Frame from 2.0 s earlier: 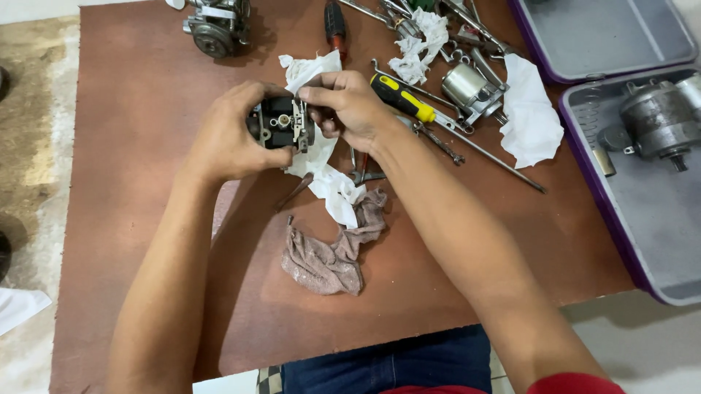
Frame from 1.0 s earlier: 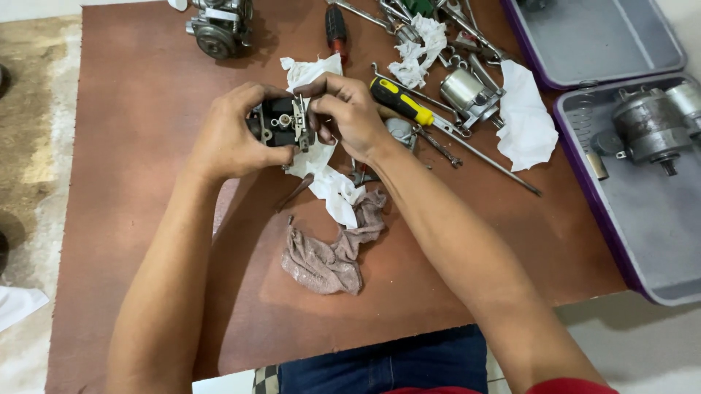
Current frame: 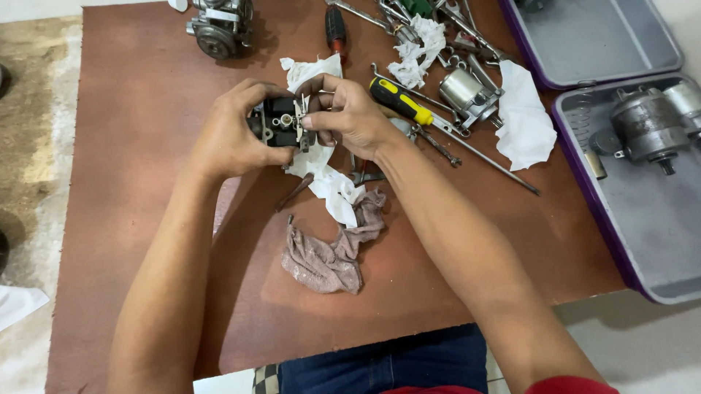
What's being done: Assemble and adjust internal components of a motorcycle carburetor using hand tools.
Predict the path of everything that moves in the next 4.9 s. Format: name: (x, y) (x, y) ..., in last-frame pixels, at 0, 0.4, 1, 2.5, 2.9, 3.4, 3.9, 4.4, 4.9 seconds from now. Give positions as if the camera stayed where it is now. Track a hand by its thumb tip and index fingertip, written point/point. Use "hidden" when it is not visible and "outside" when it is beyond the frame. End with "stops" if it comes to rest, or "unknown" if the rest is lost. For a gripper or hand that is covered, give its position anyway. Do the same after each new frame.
open carburetor body with black float: (283, 123) (285, 124) (285, 125) (266, 107) (270, 106) (267, 113) stops
left hand: (291, 154)/(287, 98) (291, 153)/(290, 97) (291, 154)/(288, 98) (248, 120)/(260, 78) (253, 126)/(267, 81) (258, 131)/(269, 82) stops
right hand: (305, 123)/(300, 93) (309, 92)/(305, 92) (307, 88)/(310, 96) (290, 115)/(278, 77) (283, 128)/(277, 75) (284, 114)/(291, 55) (428, 88)/(419, 78) (440, 118)/(432, 100) (400, 164)/(405, 163)

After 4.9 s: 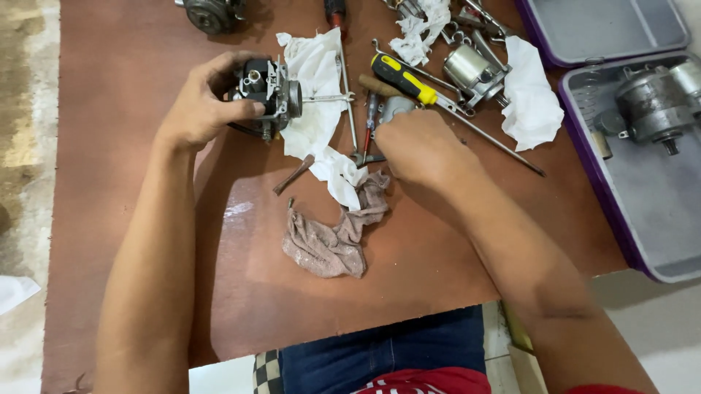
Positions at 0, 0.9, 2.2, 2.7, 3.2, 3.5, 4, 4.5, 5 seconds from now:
small open-end wrench: (377, 159) (384, 160) (312, 68) (320, 55) (316, 74) (322, 60) (317, 75) (317, 67) (325, 72)
left hand: (254, 113)/(264, 61) (254, 120)/(266, 59) (256, 124)/(269, 52) (257, 124)/(271, 53) (258, 129)/(271, 55) stops
right hand: (401, 152)/(407, 150) (411, 169)/(420, 150) (328, 78)/(324, 68) (334, 66)/(332, 56) (329, 86)/(325, 75) (335, 71)/(331, 63) (328, 87)/(327, 78) (332, 78)/(330, 70) (338, 88)/(324, 64)

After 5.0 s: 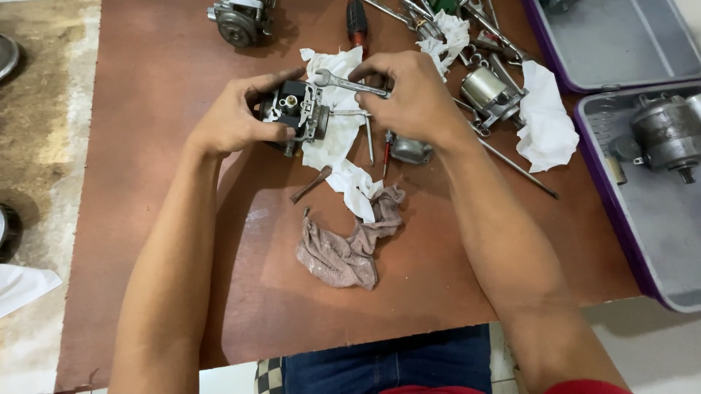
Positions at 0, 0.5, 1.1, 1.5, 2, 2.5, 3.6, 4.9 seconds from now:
right hand: (364, 101)/(353, 77) (364, 96)/(355, 86) (367, 93)/(357, 84) (369, 90)/(358, 79) (368, 92)/(357, 80) (368, 96)/(357, 87) (329, 110)/(334, 88) (370, 102)/(355, 91)

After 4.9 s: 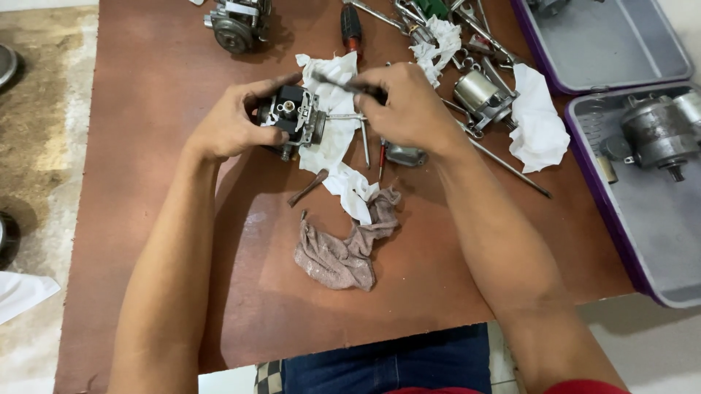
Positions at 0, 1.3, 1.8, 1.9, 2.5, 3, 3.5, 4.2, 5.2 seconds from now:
small open-end wrench: (347, 86) (345, 99) (345, 96) (345, 99) (347, 94) (349, 90) (344, 104) (328, 98) (326, 75)
left hand: (279, 141)/(299, 78) (279, 141)/(300, 76) (280, 141)/(299, 78) (279, 140)/(297, 77) (279, 140)/(299, 76) (278, 142)/(297, 76) (279, 143)/(299, 79) (295, 129)/(294, 76) (296, 125)/(288, 71)
right hand: (363, 103)/(349, 92) (364, 110)/(349, 104) (365, 109)/(348, 104) (366, 111)/(350, 104) (366, 107)/(350, 100) (367, 103)/(351, 93) (365, 115)/(347, 106) (311, 128)/(308, 89) (314, 95)/(316, 92)

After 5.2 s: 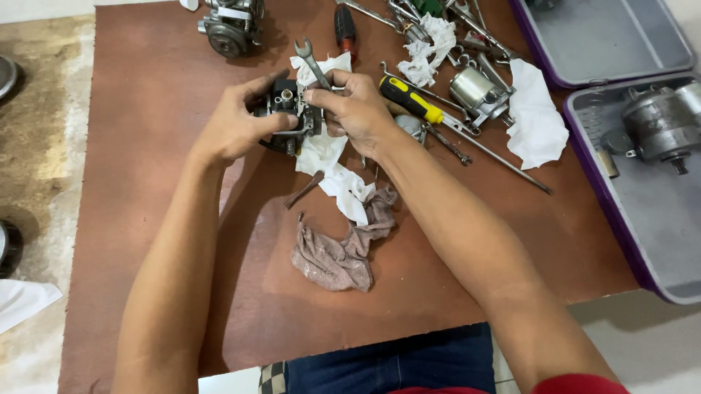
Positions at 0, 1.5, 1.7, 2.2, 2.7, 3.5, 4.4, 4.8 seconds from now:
open carburetor body with black float: (289, 114) (295, 115) (293, 117) (278, 126) (278, 127) (293, 125) (285, 121) (284, 121)
small open-end wrench: (320, 76) (324, 79) (322, 83) (303, 95) (306, 97) (316, 90) (321, 95) (320, 97)
left hand: (290, 126)/(282, 73) (306, 112)/(298, 83) (298, 114)/(296, 83) (282, 139)/(286, 87) (285, 141)/(288, 90) (308, 133)/(304, 89) (300, 124)/(295, 85) (299, 125)/(294, 86)
right hand: (308, 96)/(311, 92) (315, 97)/(318, 97) (312, 100)/(312, 97) (298, 116)/(298, 113) (288, 118)/(298, 109) (310, 115)/(304, 102) (300, 132)/(303, 98) (298, 132)/(303, 101)

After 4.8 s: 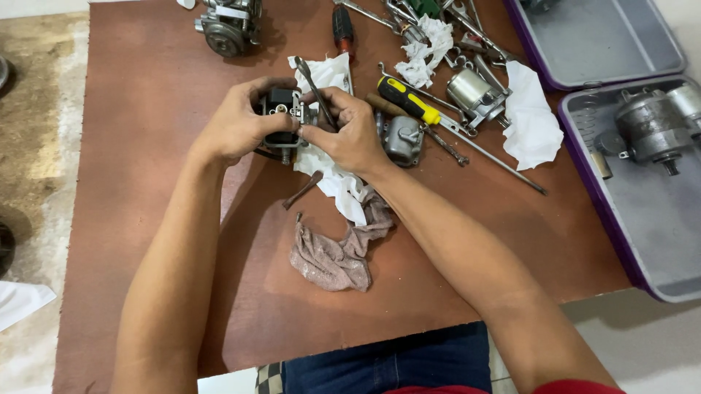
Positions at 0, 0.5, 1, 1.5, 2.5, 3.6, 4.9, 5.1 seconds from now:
open carburetor body with black float: (283, 120) (282, 120) (281, 119) (285, 131) (288, 136) (288, 133) (287, 120) (287, 119)
small open-end wrench: (319, 96) (319, 95) (320, 94) (330, 89) (336, 128) (344, 115) (330, 107) (331, 107)
left hand: (297, 124)/(293, 85) (294, 124)/(293, 86) (292, 120)/(292, 85) (282, 142)/(307, 94) (292, 155)/(305, 99) (296, 152)/(305, 100) (281, 147)/(288, 74) (284, 130)/(287, 74)
right hand: (297, 131)/(302, 100) (297, 131)/(300, 99) (299, 129)/(300, 99) (334, 104)/(319, 98) (353, 137)/(356, 145) (353, 130)/(373, 140) (315, 129)/(313, 102) (316, 127)/(312, 101)

